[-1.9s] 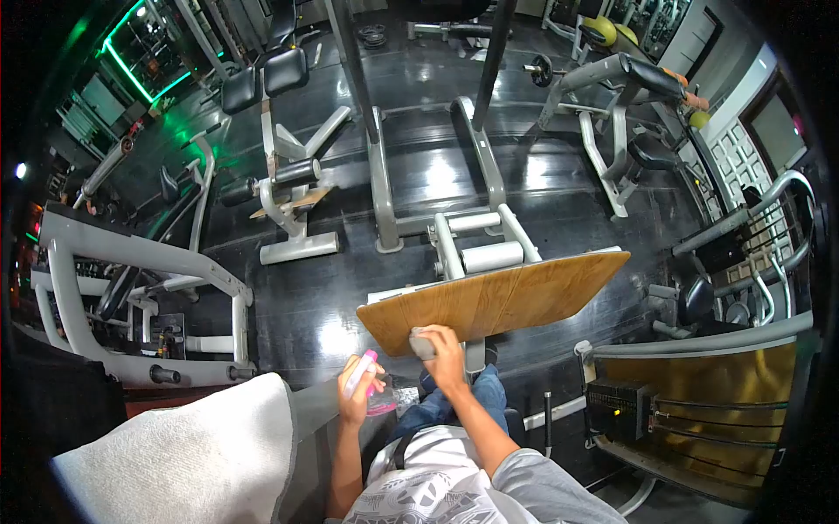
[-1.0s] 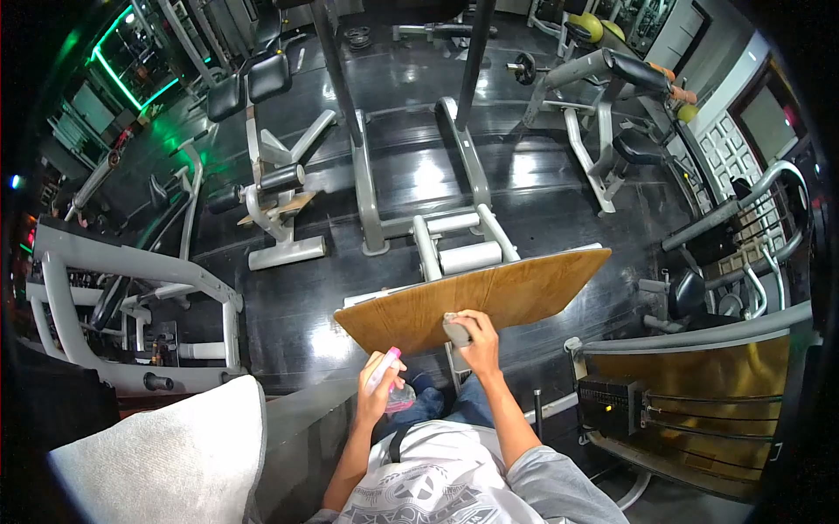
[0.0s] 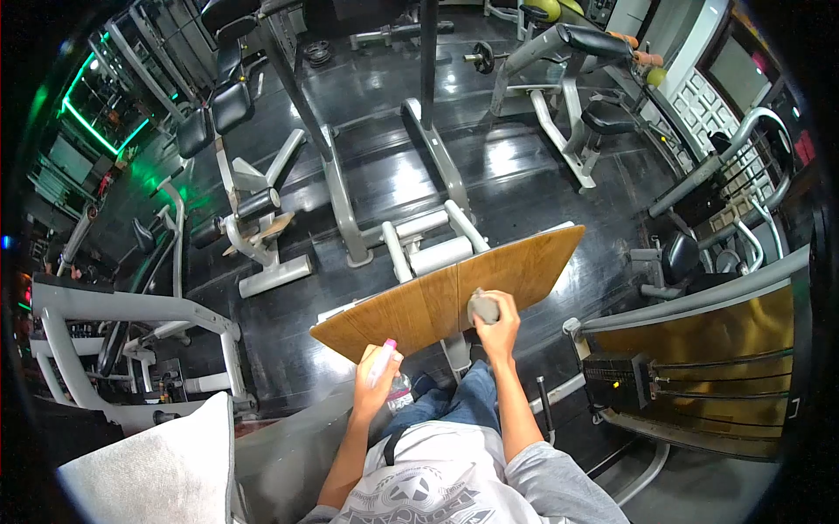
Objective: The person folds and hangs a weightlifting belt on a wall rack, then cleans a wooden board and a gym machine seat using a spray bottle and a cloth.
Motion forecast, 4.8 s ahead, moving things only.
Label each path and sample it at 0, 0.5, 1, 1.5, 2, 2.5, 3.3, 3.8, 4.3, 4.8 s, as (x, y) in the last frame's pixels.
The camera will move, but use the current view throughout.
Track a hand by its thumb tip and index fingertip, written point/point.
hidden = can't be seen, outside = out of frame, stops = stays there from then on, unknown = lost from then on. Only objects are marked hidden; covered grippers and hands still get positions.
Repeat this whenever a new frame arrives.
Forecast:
clear spray bottle with pink nozzle: (392, 379) (400, 379) (409, 383) (432, 370) (451, 357) (479, 334) (506, 312) (518, 300) (527, 306) (529, 310)
small grey cleaning cloth: (484, 308) (444, 323) (501, 296) (503, 299) (476, 309) (539, 279) (543, 279) (563, 275) (566, 273) (572, 262)
left hand: (399, 353)/(399, 356) (408, 354)/(408, 355) (416, 360)/(416, 360) (440, 349)/(441, 350) (459, 332)/(460, 334) (486, 310)/(487, 315) (515, 295)/(515, 296) (530, 286)/(529, 284) (538, 287)/(536, 290) (539, 291)/(538, 291)
right hand: (476, 309)/(485, 294) (436, 322)/(448, 305) (499, 284)/(510, 278) (498, 296)/(508, 282) (468, 310)/(478, 292) (530, 279)/(540, 263) (534, 284)/(542, 263) (555, 279)/(563, 261) (559, 273)/(569, 259) (571, 252)/(577, 248)

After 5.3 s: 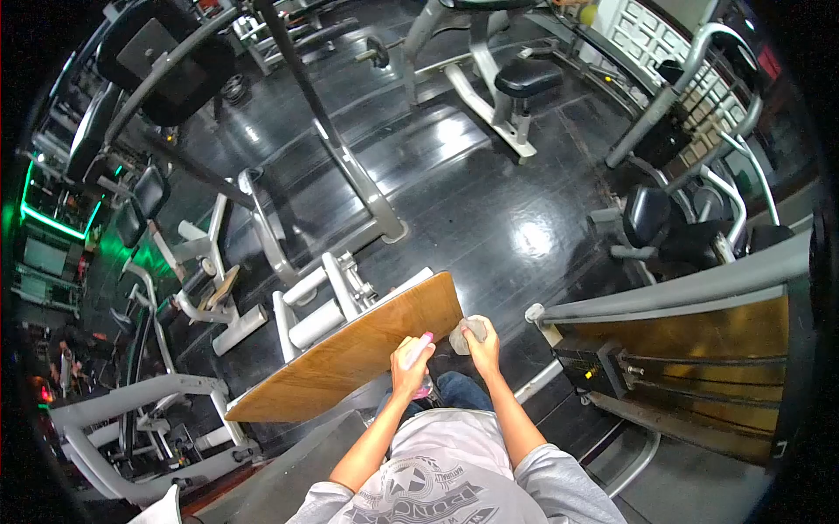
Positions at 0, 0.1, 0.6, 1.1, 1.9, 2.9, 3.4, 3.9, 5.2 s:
clear spray bottle with pink nozzle: (418, 369) (420, 369) (393, 392) (349, 413) (353, 409) (335, 425) (326, 435) (311, 445) (302, 462)
small grey cleaning cloth: (467, 334) (472, 340) (465, 350) (438, 329) (430, 341) (395, 347) (413, 345) (368, 374) (338, 395)
left hand: (431, 342)/(429, 348) (431, 342)/(429, 346) (399, 371)/(403, 373) (361, 398)/(363, 402) (364, 401)/(365, 401) (338, 405)/(340, 409) (327, 416)/(330, 419) (306, 425)/(310, 426) (297, 445)/(300, 447)
right hand: (465, 325)/(470, 317) (470, 332)/(474, 324) (462, 348)/(476, 331) (433, 325)/(446, 315) (430, 335)/(438, 327) (390, 341)/(404, 331) (409, 337)/(419, 331) (365, 368)/(373, 357) (333, 394)/(335, 384)

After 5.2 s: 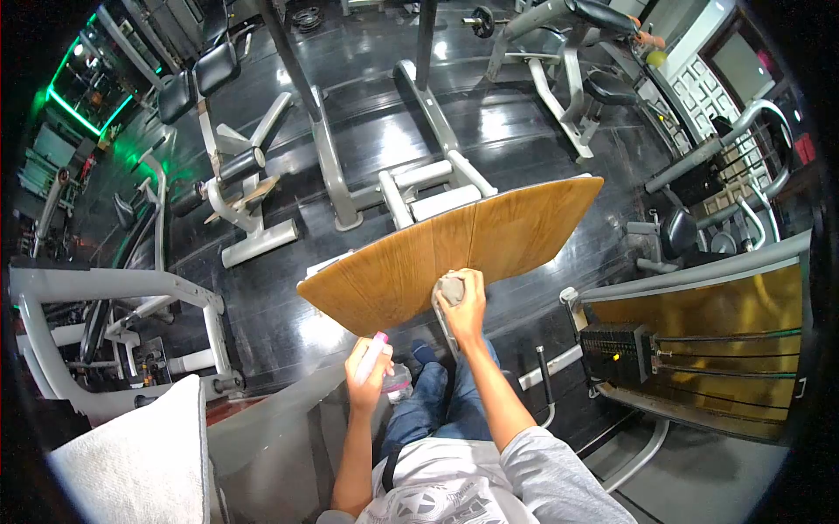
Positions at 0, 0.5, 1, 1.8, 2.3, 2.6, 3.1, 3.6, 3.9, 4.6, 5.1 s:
clear spray bottle with pink nozzle: (385, 372) (379, 374) (378, 374) (357, 370) (346, 375) (340, 377) (344, 379) (340, 379) (339, 378) (345, 377) (356, 378)
small grey cleaning cloth: (450, 290) (419, 295) (420, 289) (394, 302) (391, 308) (357, 321) (350, 316) (343, 329) (343, 335) (364, 327) (415, 310)
left hand: (387, 346)/(388, 350) (381, 345)/(381, 347) (381, 350)/(382, 351) (357, 344)/(356, 348) (345, 350)/(343, 354) (338, 353)/(336, 356) (340, 355)/(339, 358) (335, 354)/(335, 357) (326, 356)/(329, 354) (334, 352)/(337, 352) (346, 350)/(352, 352)
right hand: (440, 289)/(454, 274) (410, 297)/(416, 277) (416, 291)/(416, 268) (398, 305)/(390, 287) (398, 313)/(382, 290) (361, 322)/(351, 305) (353, 316)/(344, 300) (345, 328)/(335, 312) (347, 333)/(336, 321) (364, 325)/(358, 312) (414, 309)/(410, 295)

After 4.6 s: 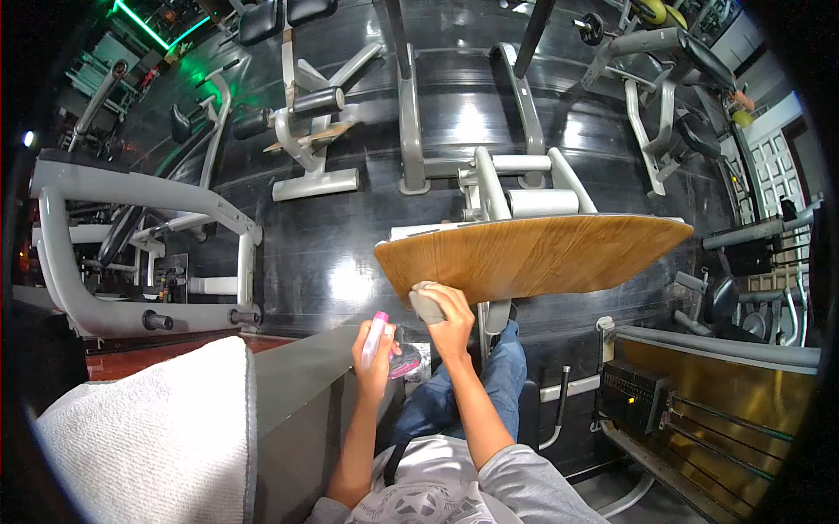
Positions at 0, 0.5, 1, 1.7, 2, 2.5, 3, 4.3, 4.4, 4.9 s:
clear spray bottle with pink nozzle: (392, 354) (404, 358) (429, 366) (435, 364) (451, 358) (472, 345) (482, 343) (527, 329) (529, 326) (554, 317)
small grey cleaning cloth: (426, 305) (484, 302) (474, 307) (476, 307) (534, 297) (505, 298) (554, 291) (604, 287) (610, 285) (589, 294)
left hand: (388, 324)/(390, 325) (403, 326)/(406, 328) (434, 343)/(434, 345) (440, 343)/(439, 344) (455, 335)/(453, 338) (484, 321)/(476, 326) (495, 319)/(490, 322) (544, 311)/(534, 317) (546, 309)/(537, 315) (565, 303)/(561, 304)
right hand: (427, 302)/(426, 288) (483, 301)/(484, 285) (478, 309)/(471, 291) (482, 309)/(474, 292) (534, 287)/(548, 282) (516, 289)/(520, 288) (566, 284)/(565, 286) (608, 277)/(614, 277) (616, 274)/(619, 275) (592, 285)/(594, 288)

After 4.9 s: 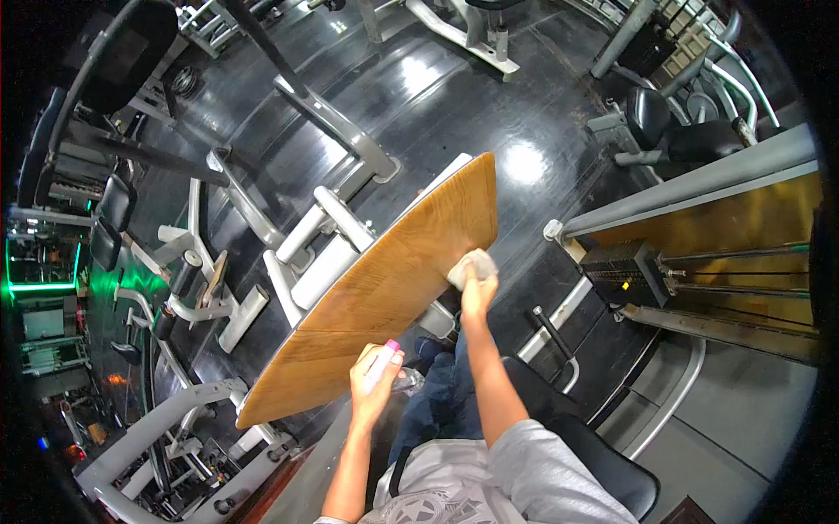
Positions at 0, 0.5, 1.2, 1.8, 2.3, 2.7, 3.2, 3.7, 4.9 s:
clear spray bottle with pink nozzle: (397, 375) (412, 355) (417, 345) (427, 349) (422, 365) (410, 379) (383, 397) (373, 408) (357, 432)
small grey cleaning cloth: (472, 269) (464, 276) (504, 240) (475, 272) (484, 267) (450, 297) (484, 266) (421, 329) (395, 371)
left hand: (400, 354)/(401, 353) (413, 336)/(414, 336) (415, 331)/(416, 332) (429, 337)/(429, 335) (423, 354)/(423, 353) (410, 368)/(412, 365) (378, 388)/(382, 385) (369, 399)/(373, 399) (347, 419)/(351, 420)
right hand: (467, 260)/(475, 256) (460, 268)/(473, 259) (498, 230)/(509, 227) (470, 260)/(481, 256) (483, 255)/(491, 257) (441, 289)/(456, 281) (480, 252)/(491, 253) (414, 320)/(430, 315) (387, 365)/(398, 356)

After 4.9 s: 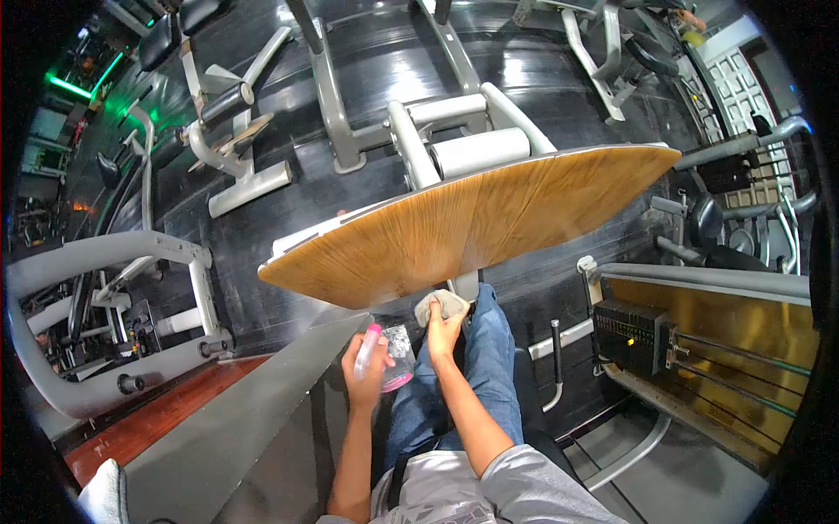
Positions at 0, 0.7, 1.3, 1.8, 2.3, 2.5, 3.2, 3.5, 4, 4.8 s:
clear spray bottle with pink nozzle: (385, 358) (383, 363) (376, 374) (374, 373) (365, 376) (367, 373) (359, 375) (358, 373) (356, 376) (417, 377)
small grey cleaning cloth: (439, 308) (437, 304) (410, 300) (397, 314) (378, 319) (377, 318) (364, 326) (338, 325) (432, 312) (543, 325)
left hand: (381, 336)/(383, 341) (373, 343)/(375, 343) (373, 354)/(369, 362) (369, 356)/(369, 358) (358, 355)/(357, 363) (357, 354)/(356, 362) (348, 352)/(350, 360) (345, 353)/(348, 354) (349, 350)/(352, 357) (437, 354)/(429, 363)
right hand: (434, 297)/(450, 293) (423, 308)/(444, 291) (398, 301)/(414, 287) (403, 317)/(393, 299) (387, 323)/(369, 308) (385, 324)/(369, 308) (374, 330)/(353, 316) (351, 332)/(327, 315) (431, 318)/(431, 300) (549, 314)/(536, 295)

